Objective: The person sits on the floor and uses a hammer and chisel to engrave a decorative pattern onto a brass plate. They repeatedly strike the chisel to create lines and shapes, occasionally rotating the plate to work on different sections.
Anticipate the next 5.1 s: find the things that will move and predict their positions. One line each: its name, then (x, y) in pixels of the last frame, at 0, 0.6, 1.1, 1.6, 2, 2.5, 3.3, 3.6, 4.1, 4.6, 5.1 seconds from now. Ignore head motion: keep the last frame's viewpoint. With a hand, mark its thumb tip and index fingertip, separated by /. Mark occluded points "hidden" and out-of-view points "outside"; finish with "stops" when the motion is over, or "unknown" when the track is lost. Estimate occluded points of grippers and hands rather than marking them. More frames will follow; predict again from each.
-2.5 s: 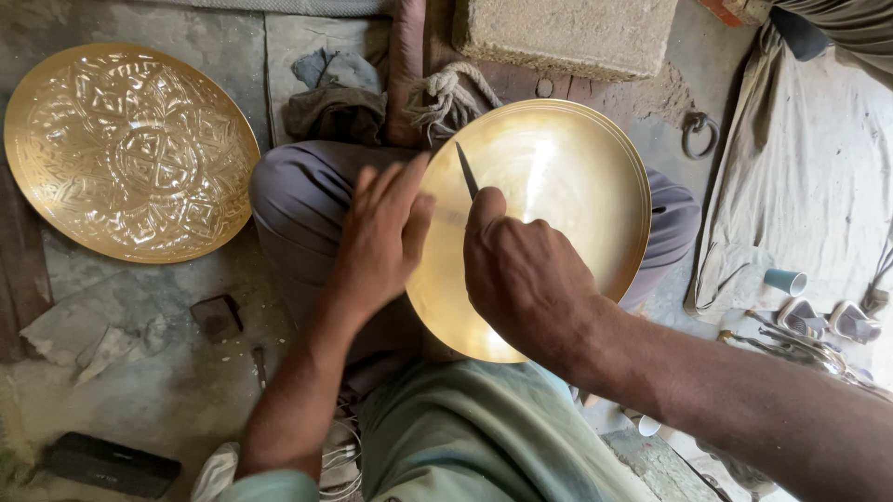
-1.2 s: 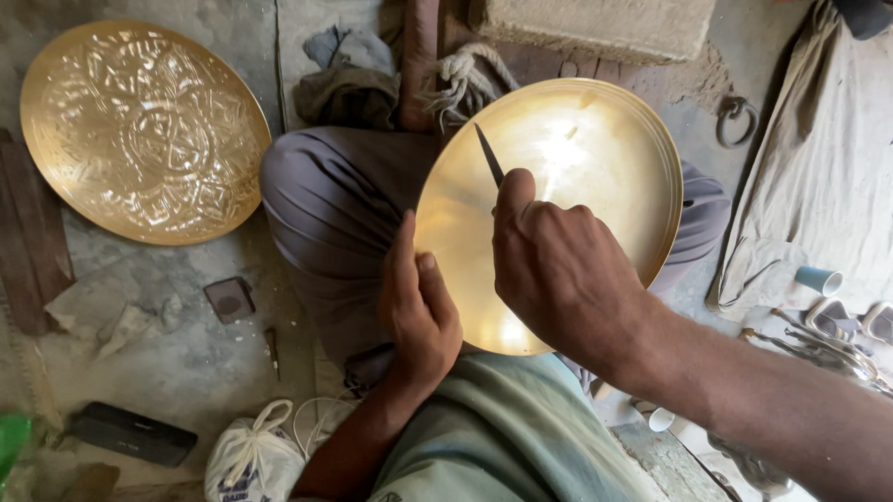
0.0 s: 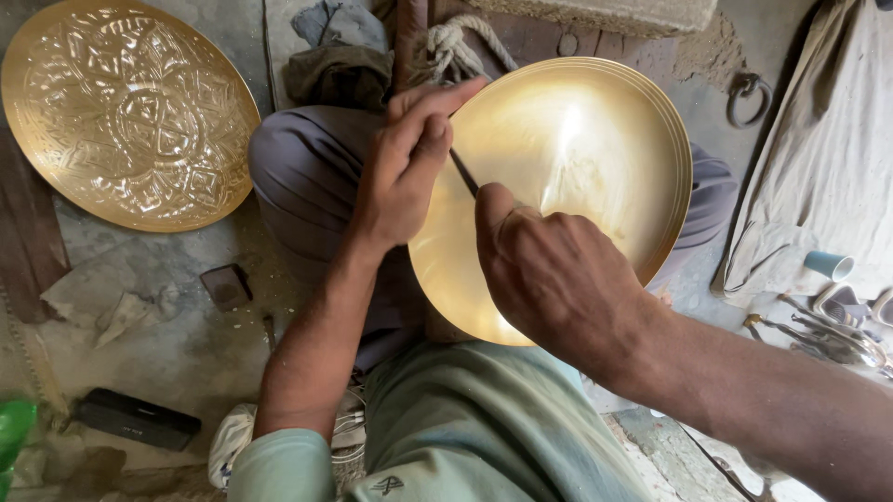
metal divider compass: (473, 188) (475, 192) (482, 198) (467, 210) (487, 193) (475, 204) (467, 207) (493, 182) (445, 223) (520, 233) (550, 245)
left hand: (445, 121)/(469, 89) (431, 242)/(410, 194) (376, 184)/(372, 125) (417, 209)/(412, 156) (407, 276)/(377, 221) (431, 182)/(426, 128) (424, 193)/(421, 136) (418, 279)/(395, 225) (404, 165)/(418, 124) (463, 230)/(506, 195) (454, 243)/(497, 217)
right hand: (496, 229)/(516, 237) (508, 231)/(519, 245) (503, 232)/(524, 234) (512, 251)/(515, 252) (504, 226)/(513, 229) (507, 248)/(518, 251) (504, 252)/(518, 255) (503, 215)/(522, 225) (484, 262)/(499, 264) (510, 272)/(522, 243) (569, 249)/(578, 237)

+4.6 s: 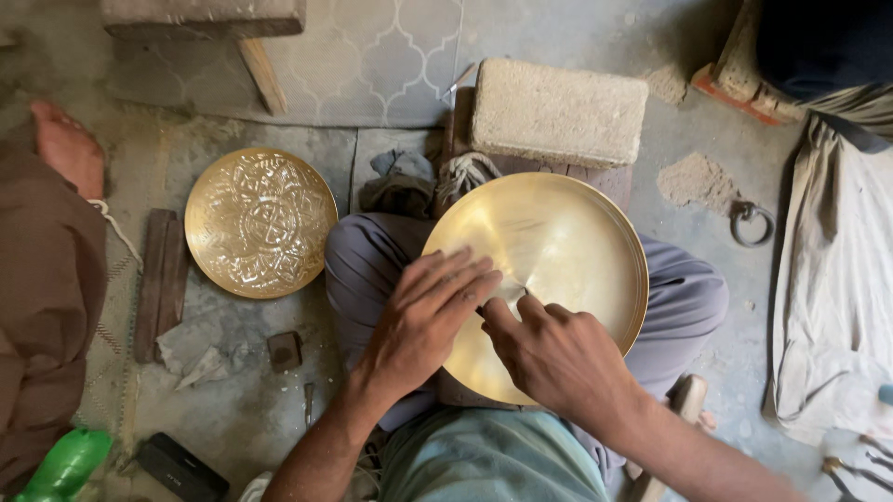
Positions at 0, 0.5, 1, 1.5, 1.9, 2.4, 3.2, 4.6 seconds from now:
metal divider compass: (505, 303) (524, 309) (522, 313) (518, 290) (475, 276) (468, 283) (468, 286) (565, 226)
left hand: (462, 298)/(491, 271) (454, 307)/(485, 287) (456, 303)/(482, 282) (454, 309)/(463, 291) (440, 313)/(446, 303) (435, 327)/(440, 321) (426, 316)/(442, 298) (534, 282)/(522, 221)
right hand: (497, 334)/(507, 311) (532, 308)/(542, 302) (496, 307)/(544, 323) (481, 291)/(533, 305) (454, 282)/(495, 289) (440, 274)/(478, 291) (436, 277)/(477, 292) (567, 238)/(584, 257)

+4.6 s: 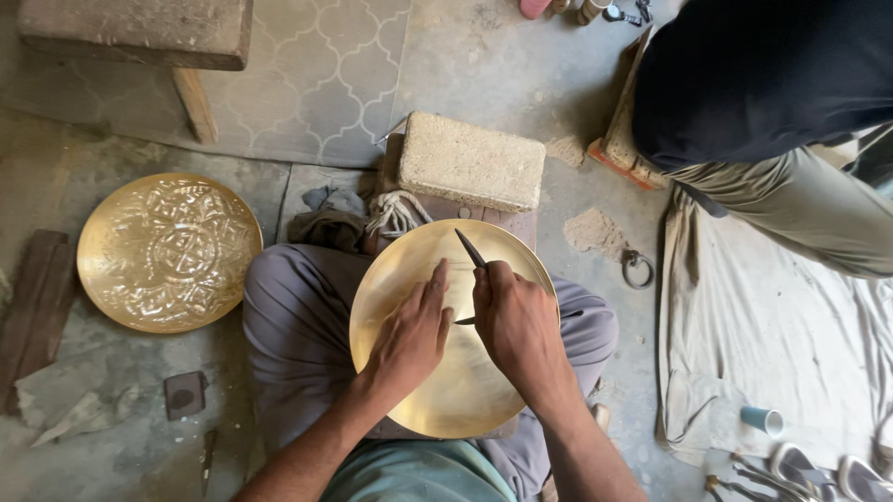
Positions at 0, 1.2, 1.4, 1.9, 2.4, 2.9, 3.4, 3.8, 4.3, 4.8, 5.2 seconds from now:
plain brass plate: (455, 328) (453, 327) (457, 327) (458, 327) (459, 327) (463, 323) (464, 320) (440, 327) (441, 324) (442, 310) (443, 306)
metal divider compass: (479, 262) (470, 257) (459, 255) (463, 292) (439, 255) (394, 298) (412, 271) (379, 281) (394, 261) (383, 266) (384, 254)
left hand: (454, 315)/(443, 258) (433, 250)/(412, 219) (393, 261)/(377, 233) (365, 289)/(357, 263) (361, 328)/(358, 301) (368, 288)/(373, 262) (365, 332)/(361, 308) (361, 245)/(371, 232) (339, 330)/(337, 302) (341, 246)/(352, 229) (336, 305)/(341, 286)
right hand: (480, 272)/(495, 290) (465, 266)/(485, 284) (448, 273)/(465, 288) (465, 319)/(485, 322) (433, 269)/(453, 278) (409, 322)/(427, 329) (413, 300)/(433, 309) (392, 311)/(406, 317) (394, 292)/(406, 303) (393, 296)/(407, 303) (387, 290)/(404, 298)

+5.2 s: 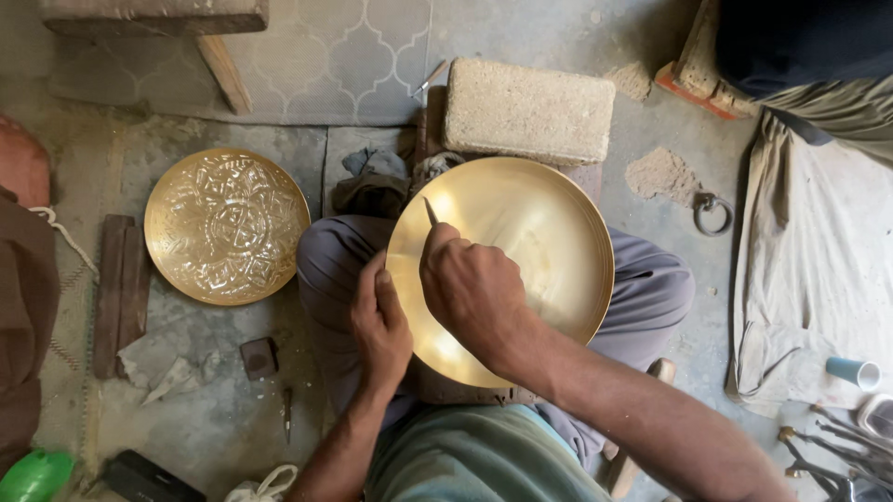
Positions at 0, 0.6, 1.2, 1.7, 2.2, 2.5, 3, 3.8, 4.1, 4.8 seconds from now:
plain brass plate: (500, 271) (502, 263) (510, 267) (506, 272) (513, 276) (517, 271) (519, 272) (515, 267) (512, 271) (514, 279)
metal divider compass: (434, 220) (435, 231) (430, 243) (427, 286) (452, 226) (437, 253) (438, 288) (426, 262) (426, 297) (447, 235)
left hand: (389, 276)/(391, 254) (396, 188)/(409, 169) (390, 258)/(396, 234) (430, 181)/(447, 169) (406, 315)/(400, 283) (404, 277)/(401, 250) (437, 195)/(444, 186) (393, 244)/(399, 220) (420, 203)/(430, 182) (404, 312)/(407, 284)
right hand: (440, 258)/(458, 267) (449, 257)/(466, 263) (451, 274)/(465, 279) (456, 305)/(466, 301) (455, 260)/(475, 269) (458, 286)/(470, 294) (463, 304)/(472, 292) (457, 292)/(465, 295) (459, 318)/(465, 315) (453, 268)/(471, 278)

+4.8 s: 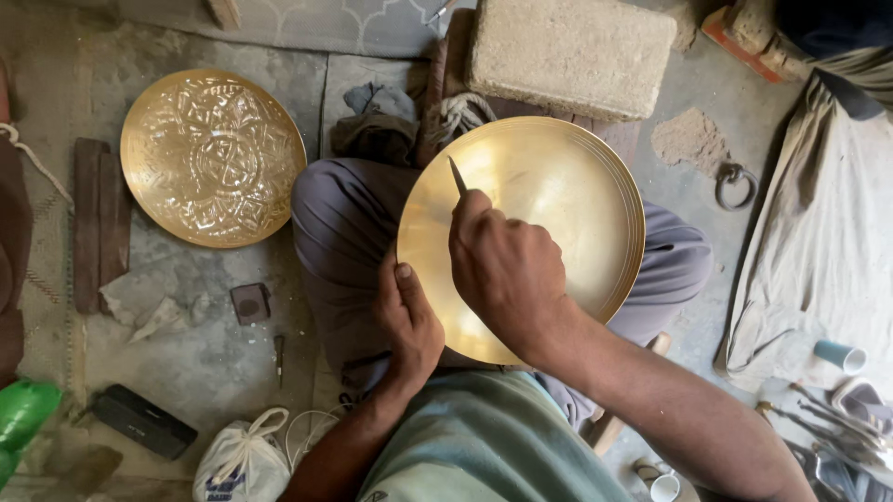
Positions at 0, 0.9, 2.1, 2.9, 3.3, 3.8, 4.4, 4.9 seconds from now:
plain brass plate: (522, 240) (518, 216) (496, 219) hidden hidden hidden hidden hidden
engraved brass plate: (214, 158) (214, 158) (168, 159) (529, 224) (530, 235) (529, 237) (516, 243) (516, 243)
metal divider compass: (462, 188) (492, 303) (796, 440) (737, 371) (669, 301) (576, 235) (546, 240) (534, 242)
left hand: (407, 269)/(411, 238) (416, 162)/(428, 145) (133, 218)/(110, 210) (416, 256)/(410, 256) (416, 251)/(402, 252) (422, 243)/(392, 277) (417, 251)/(397, 268) (415, 255)/(396, 272)
right hand: (465, 226)/(485, 239) (502, 328)/(488, 303) (849, 443)/(819, 420) (892, 378)/(816, 404) (836, 278)/(752, 309) (677, 179)/(622, 224) (632, 200)/(592, 242) (618, 204)/(578, 246)

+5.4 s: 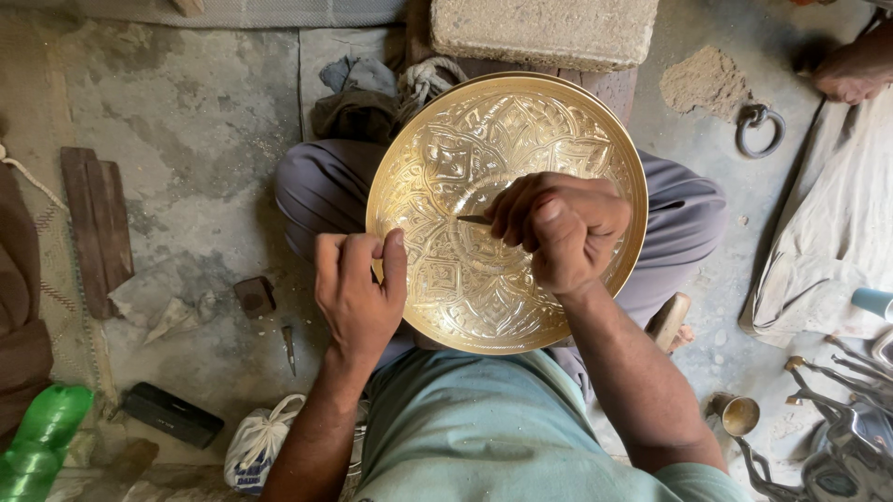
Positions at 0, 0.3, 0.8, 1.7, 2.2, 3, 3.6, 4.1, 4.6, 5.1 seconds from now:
metal divider compass: (484, 219) (485, 219) (502, 215) (497, 222) (497, 225) (475, 227) (474, 224) (472, 227) (468, 230) (469, 221)
left hand: (400, 233)/(381, 249) (431, 250)/(447, 217) (467, 249)/(467, 229) (457, 248)/(466, 227) (447, 250)/(468, 225) (450, 258)/(450, 242) (451, 259)/(450, 240) (448, 262)/(446, 249) (449, 265)/(442, 254) (446, 257)/(444, 241)
right hand: (551, 200)/(520, 238) (513, 232)/(497, 243) (455, 216)/(475, 225) (448, 216)/(484, 237) (449, 221)/(481, 239) (427, 227)/(464, 238) (429, 224)/(465, 236) (431, 230)/(471, 239) (430, 235)/(471, 241) (422, 217)/(461, 233)

